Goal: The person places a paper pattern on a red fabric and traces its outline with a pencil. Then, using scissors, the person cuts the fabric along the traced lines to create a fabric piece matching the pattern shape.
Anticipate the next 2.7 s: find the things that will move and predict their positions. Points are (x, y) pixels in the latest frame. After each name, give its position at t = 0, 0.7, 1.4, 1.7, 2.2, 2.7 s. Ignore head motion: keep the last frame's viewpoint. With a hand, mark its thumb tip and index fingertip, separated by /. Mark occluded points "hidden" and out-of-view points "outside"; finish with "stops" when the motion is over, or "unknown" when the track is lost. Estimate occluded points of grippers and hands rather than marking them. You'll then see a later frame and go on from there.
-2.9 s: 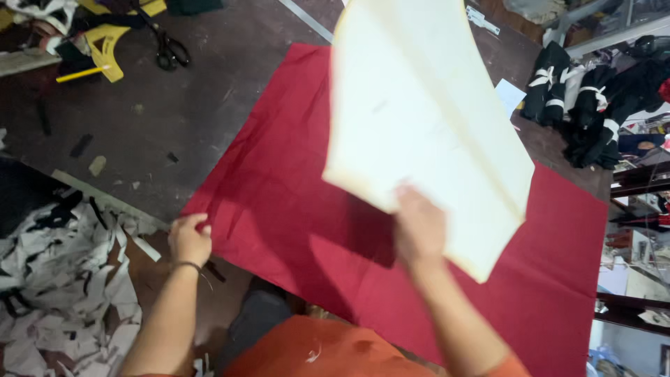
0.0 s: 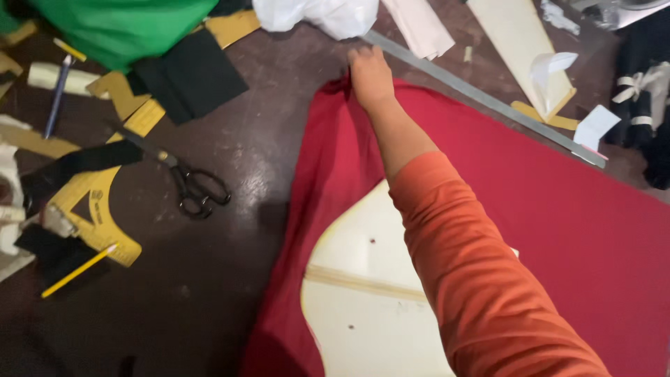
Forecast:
white paper sleeve pattern: (393, 293) (391, 289) (385, 288) (386, 311) (377, 312) (385, 310)
red fabric sheet: (502, 225) (504, 257) (540, 306) (531, 306) (557, 355) (557, 355)
left hand: (241, 357)/(229, 369) (253, 312)/(260, 293) (237, 355)/(217, 344) (225, 346)/(207, 338) outside outside/(281, 376)
right hand: (358, 65)/(353, 65) (374, 358)/(387, 315) (365, 363)/(376, 320) outside/(378, 337) outside/(479, 376) outside

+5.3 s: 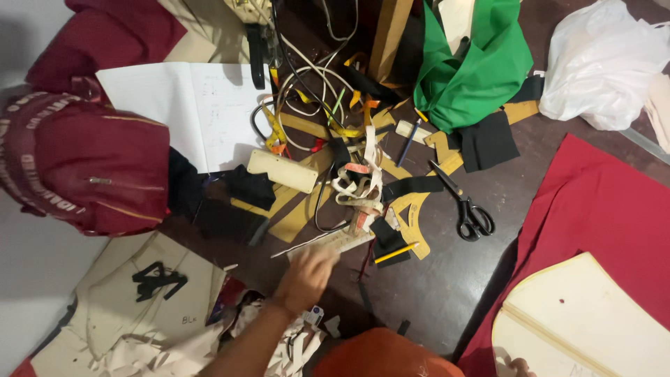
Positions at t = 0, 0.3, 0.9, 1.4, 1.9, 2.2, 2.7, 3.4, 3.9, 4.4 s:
white paper sleeve pattern: hidden hidden (614, 369) outside (614, 375) outside (612, 370) (626, 375) stops
red fabric sheet: (612, 230) (612, 230) (612, 230) (612, 230) outside outside outside outside stops
yellow pencil: (396, 252) (396, 252) (399, 248) outside outside outside outside outside outside outside
left hand: (327, 267)/(336, 253) (291, 369)/(301, 350) (383, 259)/(384, 248) outside (466, 280)/(459, 276) (496, 305)/(498, 302) (496, 298)/(481, 285) (510, 335)/(516, 310) (516, 337)/(525, 311) (517, 337)/(525, 311)

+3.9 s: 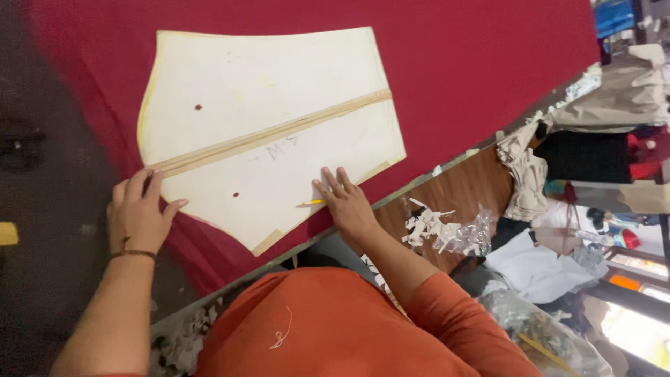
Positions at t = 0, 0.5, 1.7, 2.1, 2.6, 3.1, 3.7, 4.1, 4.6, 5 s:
white paper sleeve pattern: (269, 134) (272, 131) (254, 134) (247, 134) (239, 129) (240, 126) (229, 115) (253, 125) (261, 127) (266, 124)
yellow pencil: (318, 202) (363, 184) (205, 129) (157, 151) (152, 121) (168, 83) (181, 36) (234, 33) (403, 90) (403, 80)
left hand: (184, 201)/(161, 172) (181, 201)/(160, 173) (193, 180)/(172, 163) (197, 187)/(183, 162) (184, 186)/(176, 164) (182, 189)/(182, 141) (177, 187)/(177, 138) (208, 189)/(188, 142) (211, 182)/(185, 137) (210, 183)/(181, 142)
right hand: (340, 200)/(318, 180) (366, 188)/(369, 170) (187, 144)/(181, 128) (130, 157)/(133, 155) (127, 128)/(124, 125) (142, 85)/(137, 82) (151, 31)/(149, 28) (219, 28)/(207, 19) (376, 100)/(391, 89) (374, 98)/(393, 85)

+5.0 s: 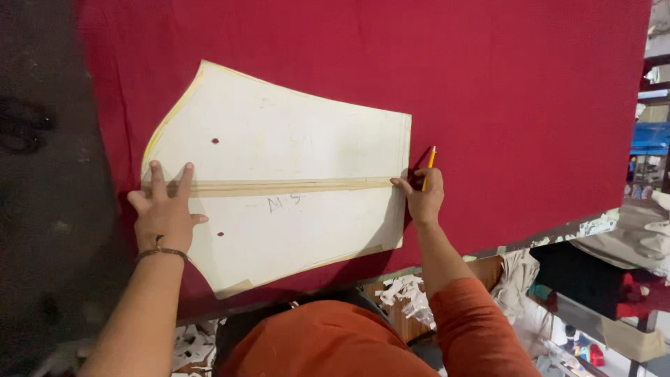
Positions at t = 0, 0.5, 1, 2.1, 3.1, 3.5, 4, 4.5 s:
yellow pencil: (429, 169) (430, 166) (429, 162) hidden (231, 307) (236, 305) (314, 273) (424, 240)
left hand: (202, 217)/(189, 168) (201, 217)/(186, 167) (204, 217)/(189, 170) (174, 196)/(170, 165) (160, 179)/(163, 179) (223, 279)/(233, 245) (222, 286)/(242, 245) (213, 287)/(238, 245)
right hand: (395, 180)/(418, 175) (395, 177)/(420, 171) (410, 163)/(418, 156) (154, 220)/(153, 216) (223, 310)/(224, 303) (230, 310)/(231, 302) (310, 277)/(310, 271) (419, 241)/(418, 237)

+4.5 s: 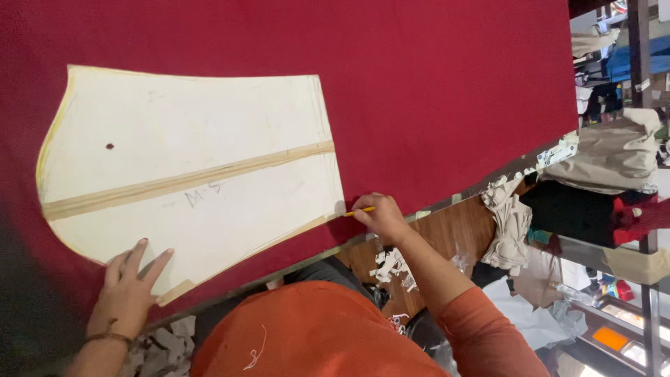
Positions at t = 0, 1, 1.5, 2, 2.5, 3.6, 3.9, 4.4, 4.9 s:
white paper sleeve pattern: (194, 178) (205, 177) (202, 183) (202, 183) (196, 181) (201, 174) (269, 109) (433, 103) (449, 105)
yellow pencil: (360, 210) (342, 138) (370, 209) (147, 78) (97, 71) (338, 135) (411, 126) (385, 206) (444, 147)
left hand: (153, 302)/(169, 255) (328, 181)/(329, 159) (324, 184)/(331, 153) (136, 121)/(103, 95) (161, 122)/(99, 88) (181, 122)/(139, 72) (279, 153)/(255, 127) (330, 222)/(330, 213) (358, 202)/(349, 184)
right hand: (355, 213)/(354, 209) (340, 142)/(337, 130) (364, 212)/(363, 206) (177, 89)/(158, 78) (131, 80)/(111, 74) (323, 145)/(333, 143) (394, 131)/(394, 127) (378, 204)/(370, 204) (453, 147)/(440, 126)

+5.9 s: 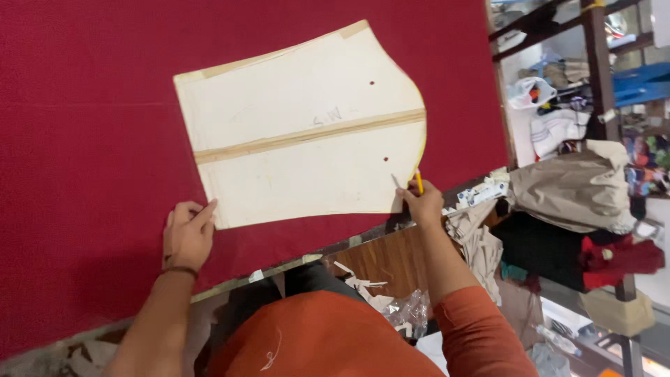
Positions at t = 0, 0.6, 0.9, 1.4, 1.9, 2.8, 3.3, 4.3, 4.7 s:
white paper sleeve pattern: (306, 134) (299, 127) (294, 126) (296, 123) (300, 126) (302, 133) (301, 133) (306, 140) (306, 136)
red fabric sheet: (167, 141) (167, 156) (165, 146) (168, 148) (167, 155) stops
yellow pencil: (419, 181) (461, 184) (479, 195) (504, 179) (513, 187) (407, 183) (410, 179) (410, 188) (410, 187)
left hand: (210, 221)/(214, 206) (203, 223)/(204, 202) (200, 224)/(201, 202) (203, 223)/(203, 202) (204, 221)/(205, 200) (211, 223)/(212, 204) (205, 223)/(212, 204) (205, 229)/(214, 210) (203, 229)/(214, 211)
right hand: (400, 190)/(409, 183) (451, 180)/(455, 188) (453, 186)/(465, 190) (493, 168)/(491, 177) (500, 179)/(506, 180) (393, 189)/(411, 171) (394, 188)/(413, 170) (396, 197)/(414, 177) (395, 196)/(414, 177)

